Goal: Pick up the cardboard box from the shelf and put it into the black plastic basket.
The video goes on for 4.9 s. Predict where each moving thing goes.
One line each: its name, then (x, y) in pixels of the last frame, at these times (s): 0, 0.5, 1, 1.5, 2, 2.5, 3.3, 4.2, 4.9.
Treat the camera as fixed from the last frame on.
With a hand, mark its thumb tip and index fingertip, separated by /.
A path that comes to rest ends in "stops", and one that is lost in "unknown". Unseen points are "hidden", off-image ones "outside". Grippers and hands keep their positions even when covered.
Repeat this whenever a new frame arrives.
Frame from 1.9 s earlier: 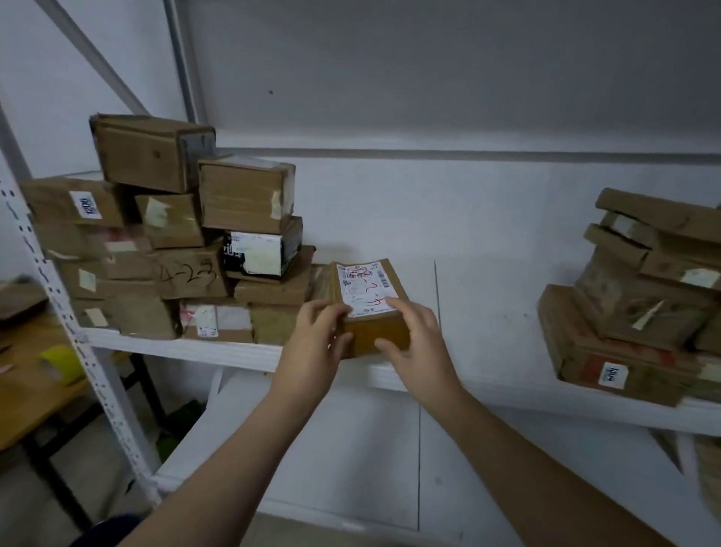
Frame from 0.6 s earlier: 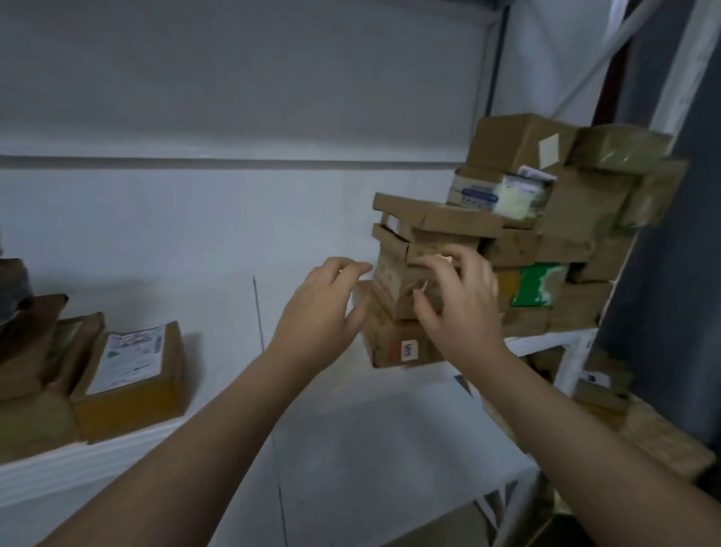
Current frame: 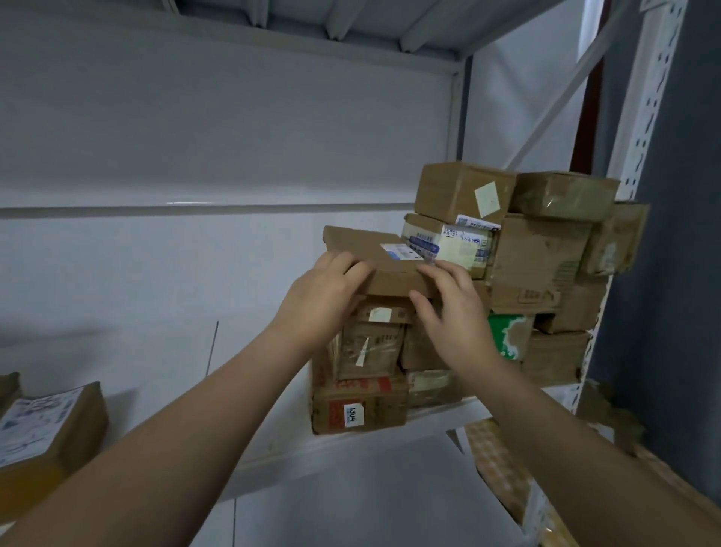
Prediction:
wide flat box with blue-white label: (380, 259) (327, 254) (228, 286) (178, 296) (170, 356) (96, 370) (20, 405) (11, 404) (11, 404)
left hand: (364, 286)/(371, 256) (296, 327)/(288, 292) (157, 336)/(164, 309) (65, 389)/(38, 341) (31, 397)/outside (17, 441)/outside (8, 456)/(7, 430) (309, 343)/(310, 306) (349, 310)/(355, 286)
right hand: (413, 289)/(417, 261) (349, 287)/(387, 239) (250, 289)/(295, 261) (223, 323)/(248, 305) (203, 360)/(223, 333) (136, 346)/(145, 332) (80, 396)/(92, 378) (363, 331)/(374, 302) (378, 314)/(372, 280)

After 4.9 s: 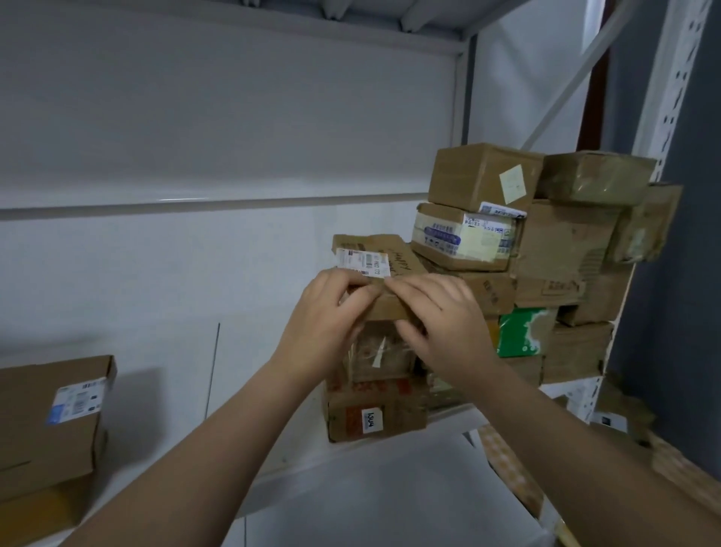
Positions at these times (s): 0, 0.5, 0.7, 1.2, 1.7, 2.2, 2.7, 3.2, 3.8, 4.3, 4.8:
flat box printed 'Happy New Year': (377, 271) (314, 285) (276, 288) (195, 330) (133, 317) outside outside stops
flat box with black band: (383, 295) (383, 295) (383, 295) (383, 295) (383, 295) (383, 295) (383, 295) (383, 295) (372, 291) (305, 314) (206, 280)
left hand: (366, 310)/(373, 283) (231, 299)/(241, 266) (178, 310)/(181, 276) (54, 344)/(9, 292) outside outside (57, 441)/(68, 405) (357, 354)/(355, 305) (324, 335)/(327, 313) (231, 359)/(228, 323) (159, 348)/(113, 336)
right hand: (399, 313)/(391, 276) (382, 313)/(371, 302) (351, 305)/(343, 287) (263, 317)/(259, 286) (124, 353)/(124, 326) outside (142, 402)/(140, 374) (402, 348)/(400, 325) (421, 290)/(440, 272) (342, 295)/(378, 254) (272, 312)/(304, 284)

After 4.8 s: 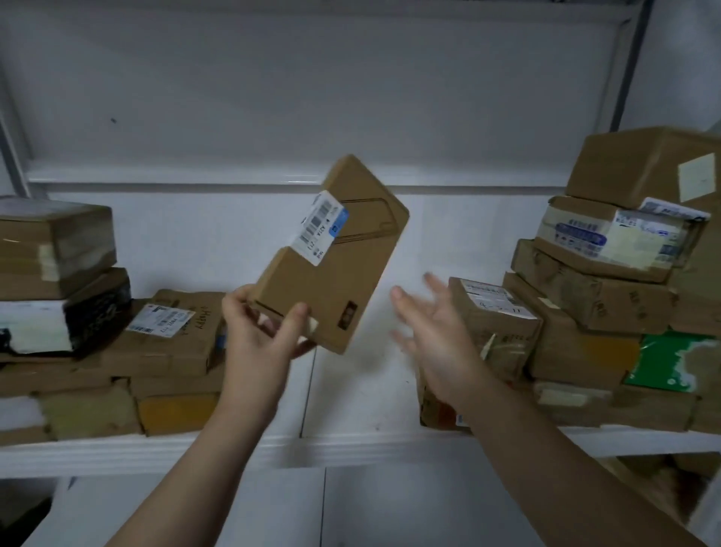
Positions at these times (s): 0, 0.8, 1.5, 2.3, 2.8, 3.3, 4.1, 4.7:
flat box with black band: (332, 254) (314, 305) (274, 335) (168, 319) (159, 327) stops
small taped box marked 4-3-11: (496, 324) (496, 324) (496, 324) (496, 324) (496, 324) (478, 327) (464, 309) (385, 320)
left hand: (299, 304)/(270, 288) (233, 323)/(240, 298) (173, 383)/(195, 345) (145, 358)/(139, 331) (215, 346)/(217, 321) (456, 354)/(455, 312) (445, 353)/(434, 317) (351, 361)/(342, 324)
right hand: (391, 289)/(419, 268) (374, 275)/(369, 262) (318, 304)/(322, 297) (211, 325)/(213, 327) (272, 329)/(265, 317) (499, 357)/(500, 335) (504, 340)/(513, 323) (424, 357)/(428, 334)

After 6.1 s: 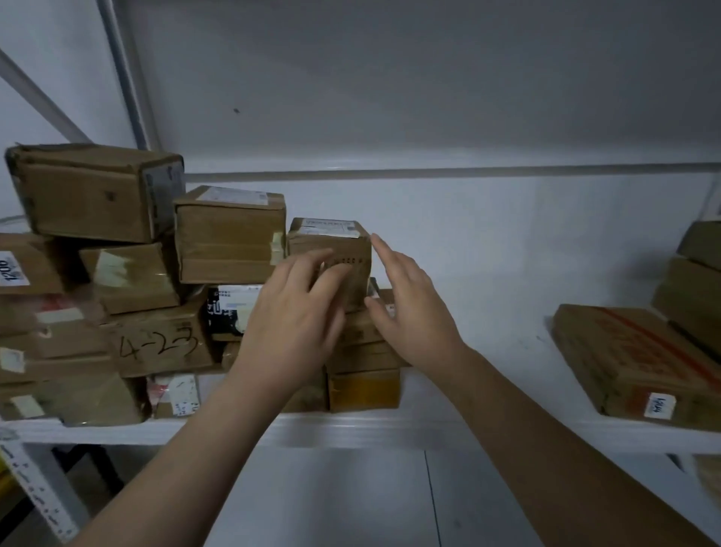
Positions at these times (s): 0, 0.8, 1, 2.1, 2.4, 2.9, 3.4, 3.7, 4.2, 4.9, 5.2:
small taped box marked 4-3-11: (329, 262) (356, 271) (356, 271) (356, 271) (356, 271) (356, 271) (356, 271) (356, 271) (356, 271) hidden hidden
cardboard box with red print: (640, 361) (640, 361) (644, 364) (599, 338) (598, 329) (606, 295) (583, 295) (569, 309) (615, 381) outside hidden
left hand: (336, 304)/(339, 271) (574, 390)/(573, 360) (626, 399)/(602, 355) (606, 340)/(550, 303) (625, 334)/(587, 286) (558, 280)/(558, 260) (552, 309)/(527, 287) (532, 322)/(512, 298) (571, 418)/(538, 353) outside unknown
right hand: (368, 293)/(373, 230) (638, 391)/(637, 365) (696, 404)/(703, 368) (671, 371)/(697, 312) (678, 350)/(707, 283) (678, 325)/(720, 281) (667, 333)/(700, 290) (648, 348)/(691, 298) (687, 459)/outside unknown

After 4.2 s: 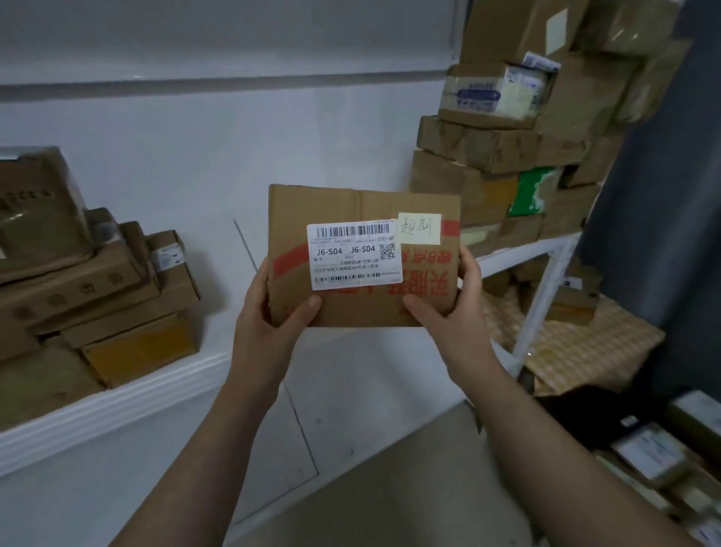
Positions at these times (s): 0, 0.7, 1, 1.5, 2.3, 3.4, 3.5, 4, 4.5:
cardboard box with red print: (364, 257) (680, 454) outside outside outside outside outside outside outside
left hand: (322, 297)/(289, 250) (611, 463)/(572, 411) outside outside (719, 464)/(708, 432) (715, 489)/(706, 460) (719, 482)/(712, 460) outside outside
right hand: (406, 298)/(450, 242) outside outside outside outside outside outside outside outside

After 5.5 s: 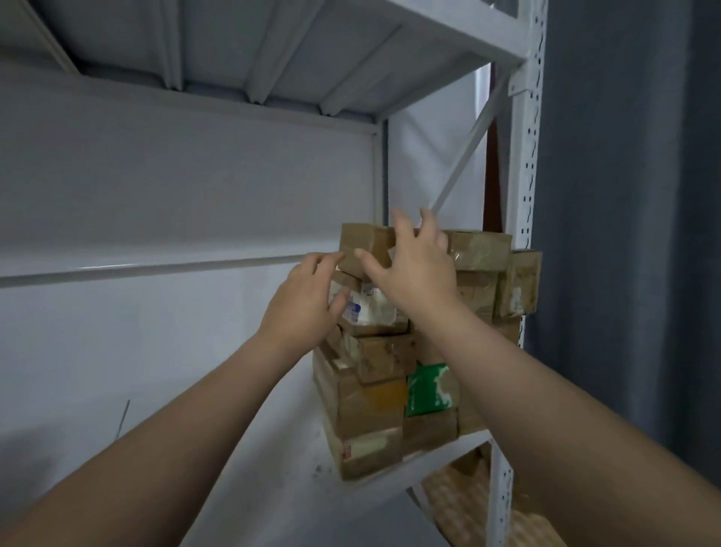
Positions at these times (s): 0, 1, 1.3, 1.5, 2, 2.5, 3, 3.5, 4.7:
small box with diamond sticker and red-marked label: (372, 248) (297, 264) (313, 270) (304, 292) (298, 290) (238, 379) outside outside outside
left hand: (346, 285)/(341, 247) (257, 260)/(246, 234) (234, 267)/(258, 250) (231, 266)/(253, 271) (255, 312)/(247, 282) (183, 378)/(176, 345) outside outside (50, 518)/(63, 455)
right hand: (359, 245)/(395, 204) (323, 288)/(363, 223) (324, 322)/(369, 231) (334, 341)/(334, 268) (332, 340)/(358, 281) (294, 387)/(298, 340) (58, 515)/(108, 458) (15, 543)/(77, 503) (161, 479)/(159, 456)

